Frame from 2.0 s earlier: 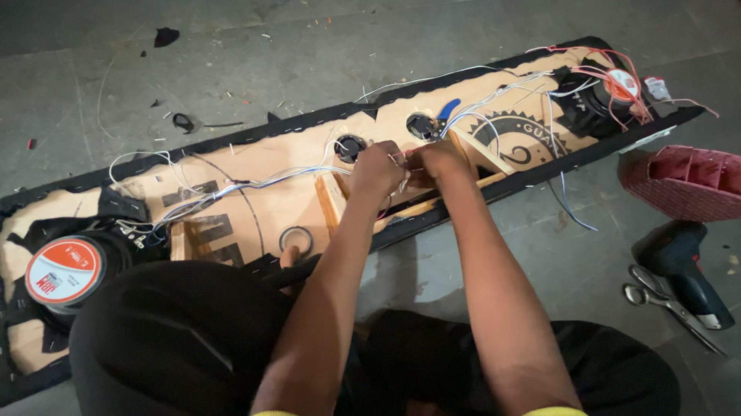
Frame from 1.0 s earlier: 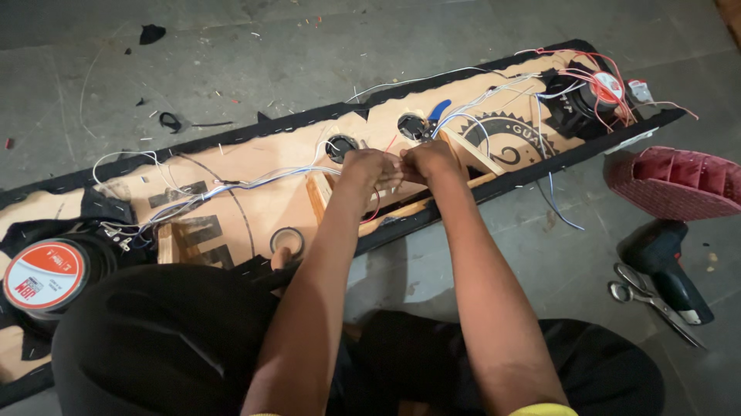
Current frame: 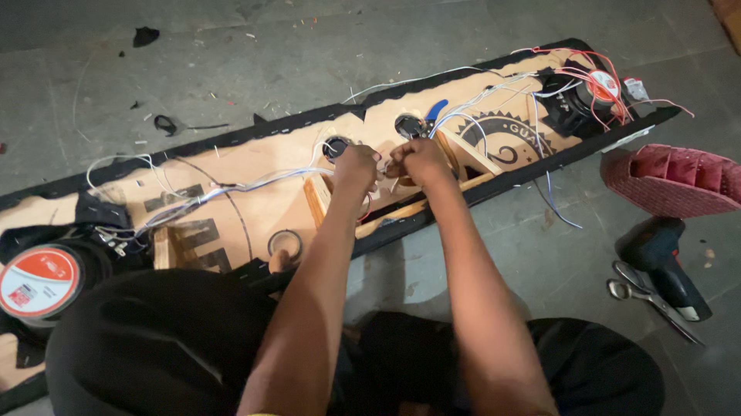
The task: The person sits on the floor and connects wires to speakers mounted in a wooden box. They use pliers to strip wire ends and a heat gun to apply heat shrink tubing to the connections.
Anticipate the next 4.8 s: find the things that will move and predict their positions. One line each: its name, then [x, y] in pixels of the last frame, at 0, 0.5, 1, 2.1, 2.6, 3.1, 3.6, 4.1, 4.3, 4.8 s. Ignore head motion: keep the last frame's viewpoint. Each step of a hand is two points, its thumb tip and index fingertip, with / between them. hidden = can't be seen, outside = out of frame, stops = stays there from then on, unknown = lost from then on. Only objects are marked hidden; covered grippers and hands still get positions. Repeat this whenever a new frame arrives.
right hand: [402, 155]/[394, 156] [397, 155]/[396, 151] [401, 156]/[394, 152] [406, 158]/[398, 140] [395, 160]/[392, 150] [395, 156]/[398, 162] [396, 159]/[389, 149] [390, 156]/[392, 161] [398, 146]/[393, 163] [388, 156]/[384, 145]

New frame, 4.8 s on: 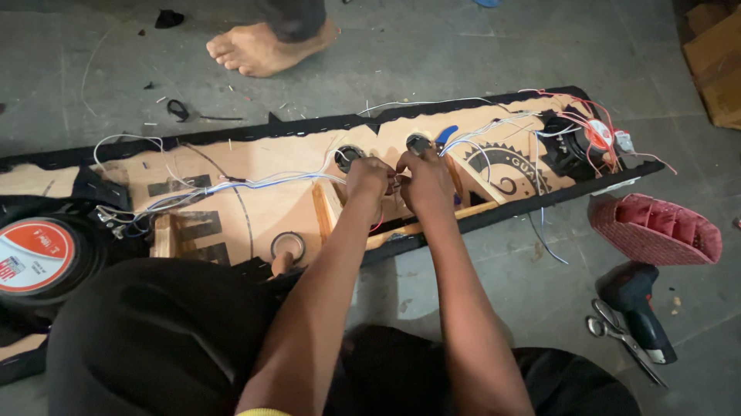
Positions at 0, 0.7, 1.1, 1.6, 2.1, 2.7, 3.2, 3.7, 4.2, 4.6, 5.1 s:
left hand: [382, 169]/[393, 172] [384, 174]/[393, 178] [385, 173]/[392, 178] [383, 173]/[394, 177] [387, 172]/[390, 177] [384, 174]/[387, 177] [383, 168]/[383, 176] [386, 175]/[394, 179] [385, 173]/[382, 177] [385, 169]/[388, 174] [377, 167]/[379, 175]
right hand: [403, 177]/[402, 165] [410, 172]/[413, 172] [404, 182]/[405, 172] [411, 168]/[411, 186] [402, 183]/[405, 178] [412, 177]/[416, 166] [404, 180]/[406, 180] [404, 184]/[411, 183] [402, 183]/[400, 182] [411, 173]/[415, 173] [406, 185]/[395, 170]

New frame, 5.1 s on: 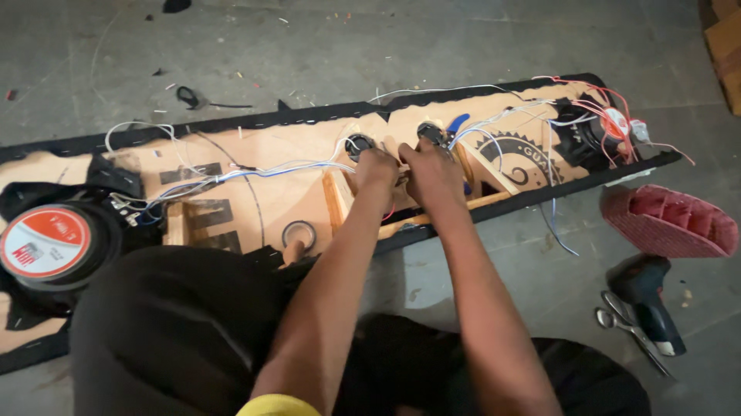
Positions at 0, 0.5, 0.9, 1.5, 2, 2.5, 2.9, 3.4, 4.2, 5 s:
left hand: [386, 156]/[387, 165] [394, 162]/[402, 167] [398, 165]/[400, 166] [393, 163]/[392, 165] [393, 163]/[394, 164] [403, 162]/[404, 167] [400, 167]/[401, 171] [398, 167]/[399, 171] [400, 167]/[405, 169] [394, 171]/[403, 172]
right hand: [415, 174]/[405, 159] [415, 158]/[420, 168] [417, 167]/[419, 155] [416, 169]/[417, 173] [415, 170]/[418, 161] [421, 165]/[419, 177] [425, 168]/[424, 156] [429, 172]/[423, 160] [423, 174]/[419, 159] [421, 172]/[420, 161]

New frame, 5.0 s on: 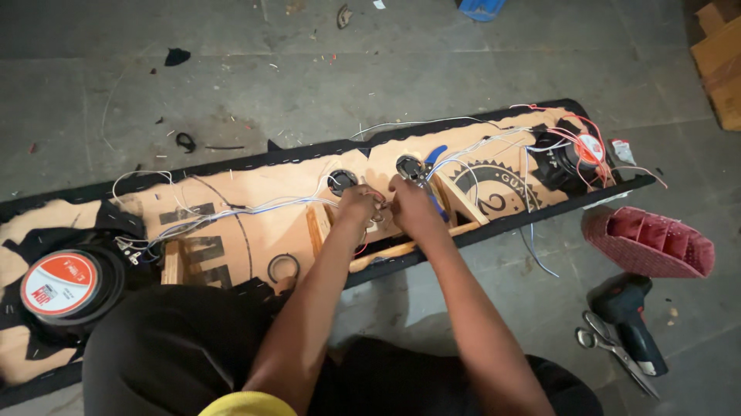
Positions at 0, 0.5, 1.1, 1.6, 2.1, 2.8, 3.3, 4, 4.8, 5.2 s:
bunch of thin speaker wires: [384, 208] [387, 211] [362, 201] stops
left hand: [372, 200]/[380, 201] [373, 218]/[351, 194] outside outside outside outside outside outside outside outside
right hand: [394, 203]/[393, 193] [402, 198]/[402, 196] [500, 368]/[474, 369] outside outside outside outside outside unknown

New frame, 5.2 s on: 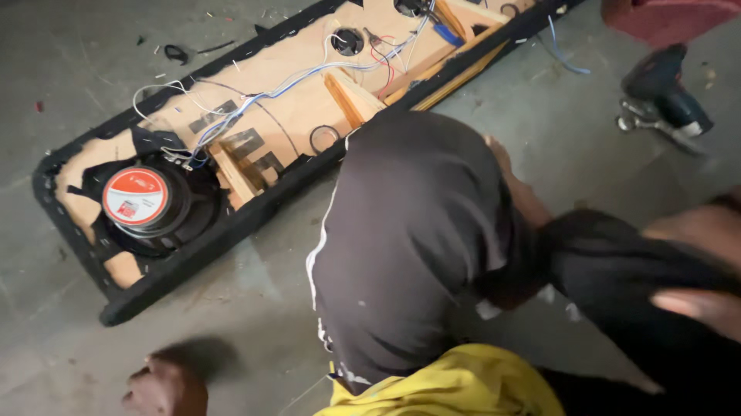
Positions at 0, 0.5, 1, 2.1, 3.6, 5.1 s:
bunch of thin speaker wires: [384, 58] [384, 58] [384, 58] [385, 71] [393, 85] [398, 85]
left hand: [138, 368]/[129, 385] [163, 318]/[153, 331] [161, 344]/[147, 356] [376, 57]/[381, 48] [383, 68]/[388, 63] [386, 71]/[391, 69]
right hand: [650, 280]/[653, 224] [411, 55]/[397, 38] [319, 12]/[318, 13] [406, 78]/[399, 60] [401, 60]/[407, 73] [403, 66]/[403, 70]

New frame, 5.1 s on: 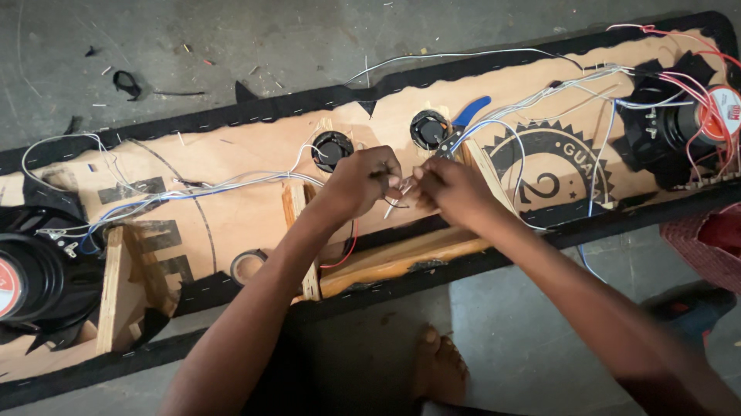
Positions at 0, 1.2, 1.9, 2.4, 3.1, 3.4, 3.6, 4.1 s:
left hand: [386, 179]/[394, 178] [396, 183]/[397, 179] [398, 186]/[399, 183] [399, 187]/[396, 183] [398, 186]/[399, 182] [398, 188]/[398, 183] [397, 185]/[399, 180] [397, 180]/[399, 178]
right hand: [413, 179]/[414, 181] [417, 190]/[411, 175] [423, 174]/[423, 186] [420, 188]/[411, 177] [416, 186]/[417, 184] [423, 180]/[421, 189] [424, 194]/[419, 185] [423, 183]/[422, 191]

